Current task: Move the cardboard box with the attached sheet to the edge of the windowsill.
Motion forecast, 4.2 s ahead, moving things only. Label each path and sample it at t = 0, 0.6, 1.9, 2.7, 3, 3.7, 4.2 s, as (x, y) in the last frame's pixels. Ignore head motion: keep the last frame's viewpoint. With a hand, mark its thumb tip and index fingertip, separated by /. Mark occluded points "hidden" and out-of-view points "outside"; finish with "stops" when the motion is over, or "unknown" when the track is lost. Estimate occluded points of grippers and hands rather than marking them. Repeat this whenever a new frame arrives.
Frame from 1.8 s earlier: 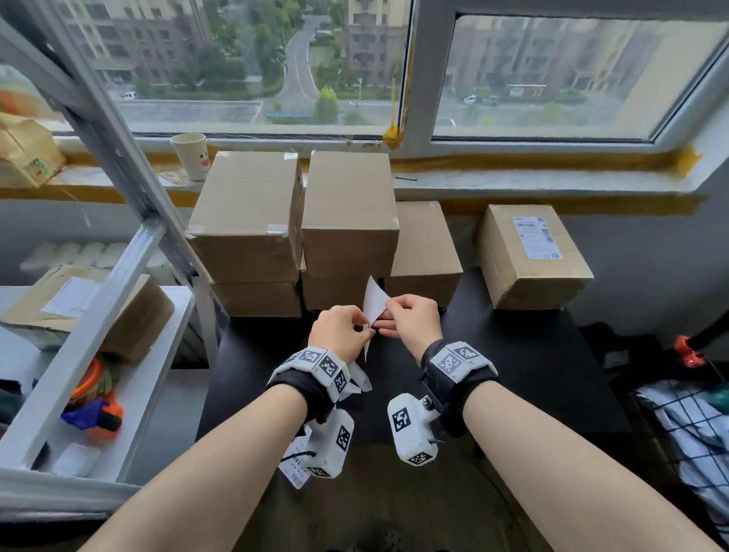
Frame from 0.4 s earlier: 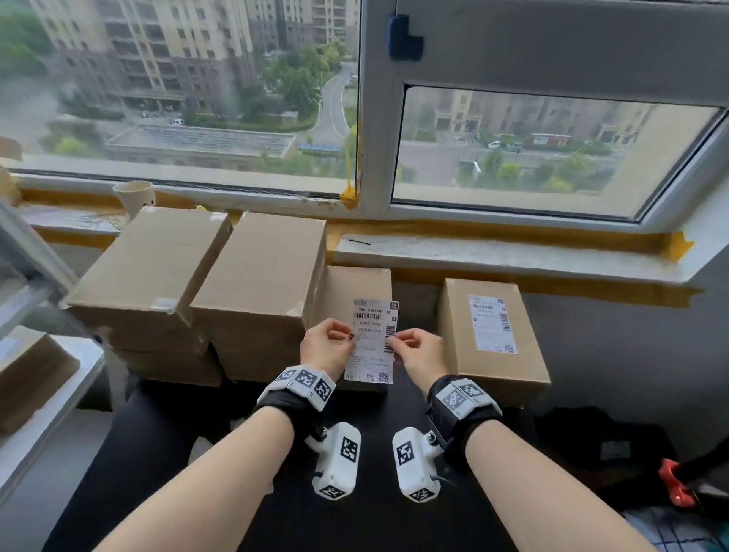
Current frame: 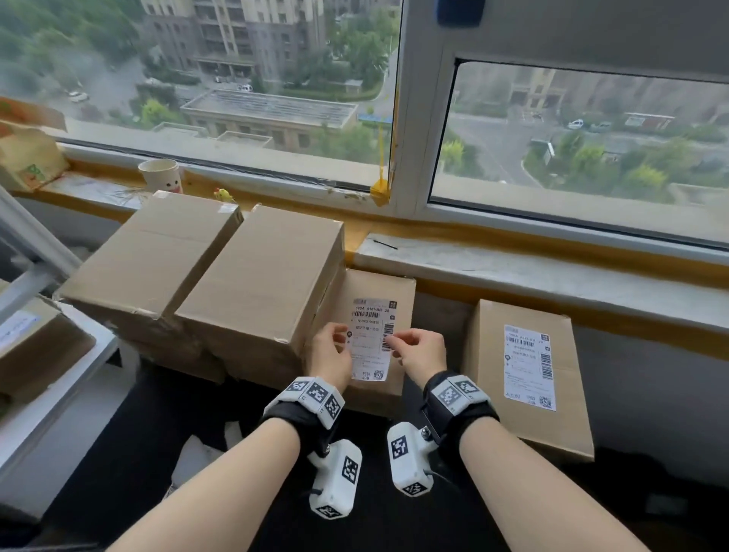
cardboard box with taped corners: (367, 332) (367, 332) (367, 333) (385, 360) (389, 366) stops
white shipping label: (371, 339) (370, 325) (367, 331) (389, 359) (389, 360) (387, 354) (389, 371)
left hand: (348, 343)/(348, 328) (346, 340)/(350, 325) (353, 360)/(358, 337) (373, 389)/(372, 346) (373, 391)/(370, 342) (370, 410)/(358, 339) (364, 423)/(358, 345)
right hand: (385, 336)/(387, 339) (385, 325)/(393, 324) (368, 358)/(408, 334) (395, 389)/(431, 346) (396, 364)/(413, 333) (368, 377)/(367, 345) (373, 428)/(364, 387)

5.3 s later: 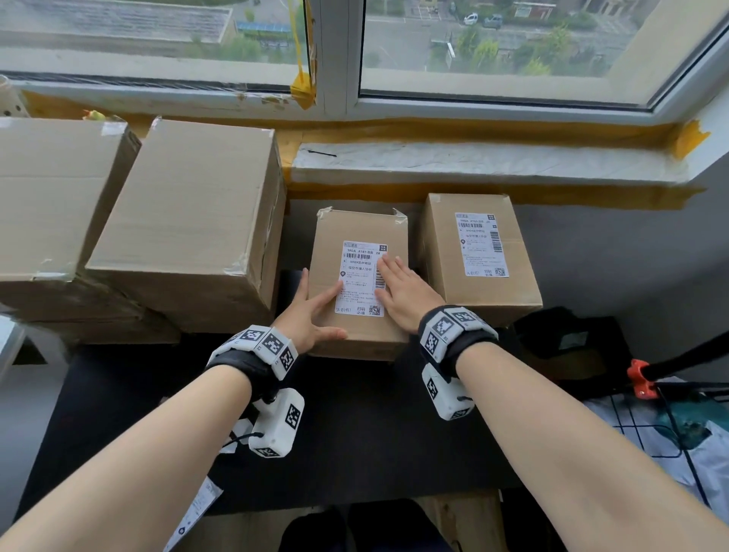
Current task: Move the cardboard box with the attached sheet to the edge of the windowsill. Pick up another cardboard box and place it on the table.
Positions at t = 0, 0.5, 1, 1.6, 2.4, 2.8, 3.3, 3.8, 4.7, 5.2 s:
cardboard box with taped corners: (359, 281) (359, 281) (359, 284) (368, 282) (504, 224) (503, 221) (504, 223) (512, 218) stops
white shipping label: (361, 279) (361, 279) (363, 279) (375, 277) (527, 200) (525, 197) (533, 199) (527, 198) stops
plain cardboard box: (191, 216) (191, 216) (191, 216) (191, 216) (191, 216) (191, 216) (191, 216) (191, 216) (191, 216) (211, 220)
left hand: (344, 335)/(342, 283) (344, 335)/(341, 283) (342, 311)/(341, 280) (313, 317)/(313, 279) (471, 270)/(472, 220) (487, 259)/(476, 214) (452, 241)/(438, 224) (267, 337)/(270, 325) (85, 272)/(99, 235) (101, 254)/(123, 235)
right hand: (377, 287)/(380, 258) (357, 289)/(353, 252) (384, 318)/(415, 273) (401, 348)/(419, 302) (575, 266)/(581, 227) (581, 257)/(576, 220) (570, 241)/(558, 221) (369, 327)/(371, 299) (223, 259)/(268, 225) (245, 260)/(273, 224)

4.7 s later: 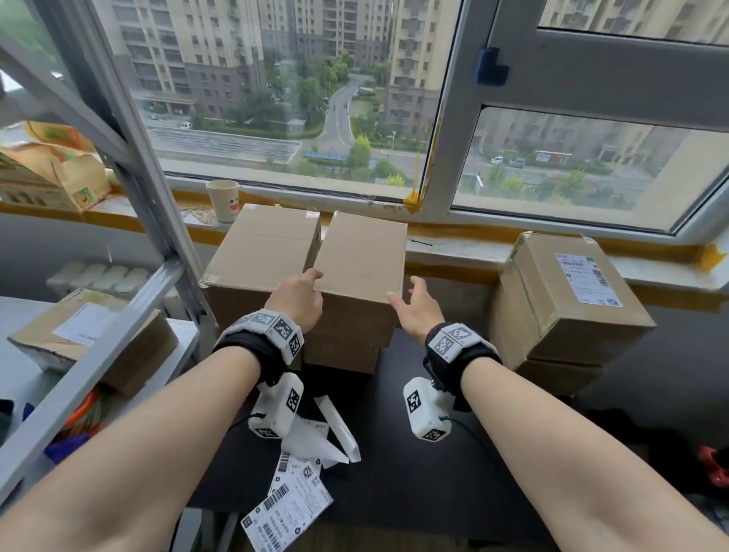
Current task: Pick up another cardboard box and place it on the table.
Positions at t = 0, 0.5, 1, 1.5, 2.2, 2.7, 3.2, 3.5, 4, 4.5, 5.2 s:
plain cardboard box: (358, 273) (367, 272) (434, 304) (476, 349) (446, 283) (458, 290) (461, 309) (459, 308) (486, 319) (519, 412) (508, 456)
left hand: (315, 288)/(319, 269) (325, 279)/(332, 271) (399, 295)/(391, 283) (437, 364)/(434, 342) (415, 305)/(402, 293) (438, 304)/(415, 293) (432, 321)/(426, 326) (439, 322)/(420, 325) (447, 345)/(442, 342) (467, 453)/(464, 402) (476, 480)/(472, 437)
right hand: (390, 292)/(412, 277) (398, 296)/(411, 278) (484, 330)/(497, 305) (527, 418)/(522, 375) (496, 347)/(498, 306) (501, 337)/(497, 318) (499, 341)/(489, 342) (503, 335)/(497, 327) (528, 371)/(521, 352) (585, 482)/(582, 438) (567, 500)/(564, 458)

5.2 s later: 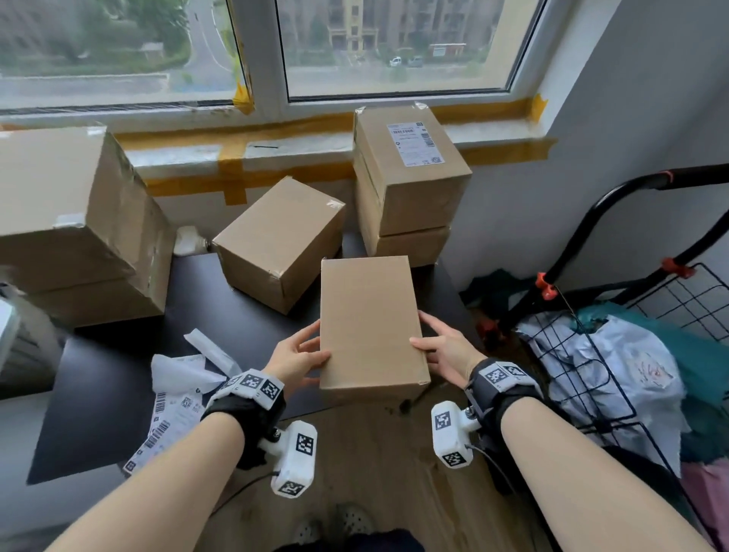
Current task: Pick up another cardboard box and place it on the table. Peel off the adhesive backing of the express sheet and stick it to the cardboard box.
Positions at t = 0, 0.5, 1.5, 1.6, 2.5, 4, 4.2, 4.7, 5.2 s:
plain cardboard box: (371, 327) (358, 304) (349, 300) stops
white shipping label: (163, 438) (163, 438) (163, 438) (163, 438) (168, 445) (165, 329) (177, 320) (182, 306) (178, 308)
left hand: (330, 353)/(327, 319) (318, 328)/(311, 301) (142, 377)/(152, 368) (118, 403)/(129, 394) (143, 471)/(152, 477) (143, 335)/(147, 338) (161, 311)/(170, 315) (171, 283)/(173, 292) (170, 292)/(172, 294)
right hand: (410, 343)/(411, 311) (396, 317)/(398, 294) (226, 338)/(223, 328) (202, 359)/(200, 351) (181, 450)/(161, 434) (181, 317)/(186, 320) (173, 307)/(175, 310) (178, 294)/(166, 297) (164, 300)/(165, 298)

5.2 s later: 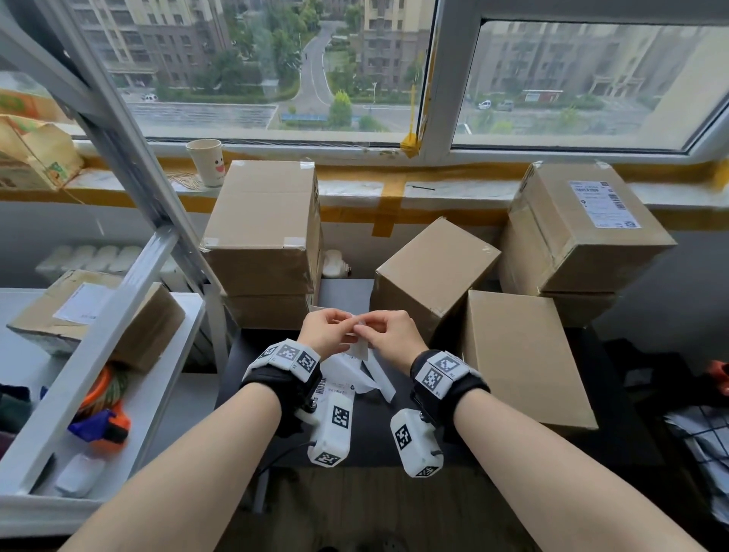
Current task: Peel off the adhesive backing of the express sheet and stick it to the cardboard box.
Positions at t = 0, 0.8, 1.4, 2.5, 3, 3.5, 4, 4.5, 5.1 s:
white shipping label: (358, 333) (363, 330) (389, 316) (382, 331) (401, 315) (478, 291) (504, 307) (541, 307) (525, 318)
translucent label backing paper: hidden (342, 344) (310, 347) (293, 374) hidden hidden hidden (304, 365) (304, 365)
left hand: (358, 318)/(356, 320) (321, 356)/(324, 355) (284, 370)/(286, 370) (290, 376)/(296, 378) (363, 332)/(357, 336) (463, 264)/(459, 289) (504, 295)/(495, 304) (509, 310)/(508, 310) (502, 319)/(499, 320)
right hand: (354, 325)/(351, 323) (381, 315)/(381, 319) (415, 299)/(413, 303) (403, 312)/(400, 316) (423, 295)/(421, 300) (499, 279)/(496, 281) (518, 318)/(510, 320) (520, 338)/(529, 335) (547, 325)/(552, 326)

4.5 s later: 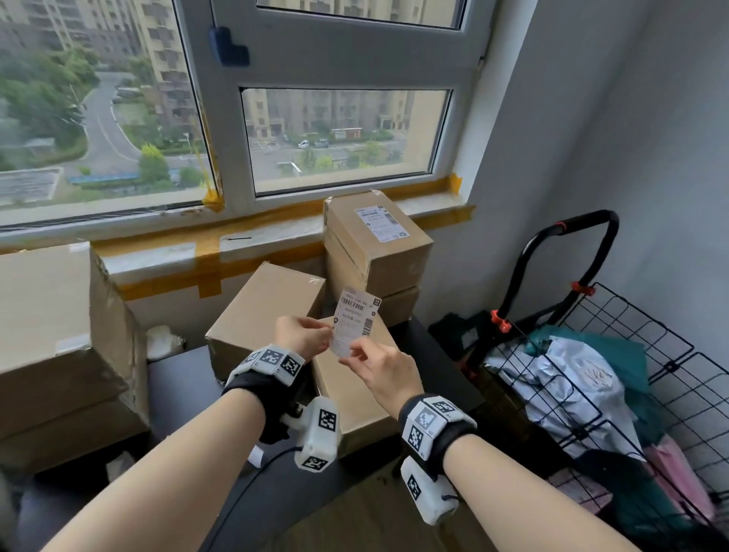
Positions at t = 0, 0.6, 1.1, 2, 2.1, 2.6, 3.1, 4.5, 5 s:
plain cardboard box: (355, 389) (355, 389) (355, 389) (355, 389) (355, 389) (355, 389) (355, 389) (355, 389) (361, 372)
white shipping label: (354, 321) (353, 332) (359, 354) (363, 362) (364, 361) (361, 365) (357, 366) (362, 362) (362, 363)
left hand: (332, 332)/(332, 332) (334, 341)/(332, 343) (348, 362)/(347, 367) (350, 366)/(341, 371) (342, 355)/(333, 357) (351, 362)/(339, 333) (361, 400)/(338, 335) (362, 395)/(335, 340) (362, 397)/(333, 345)
right hand: (342, 355)/(352, 348) (370, 332)/(374, 331) (372, 348)/(377, 343) (377, 353)/(382, 347) (378, 343)/(384, 339) (364, 353)/(356, 330) (353, 364)/(343, 339) (385, 382)/(380, 358) (381, 382)/(398, 342)

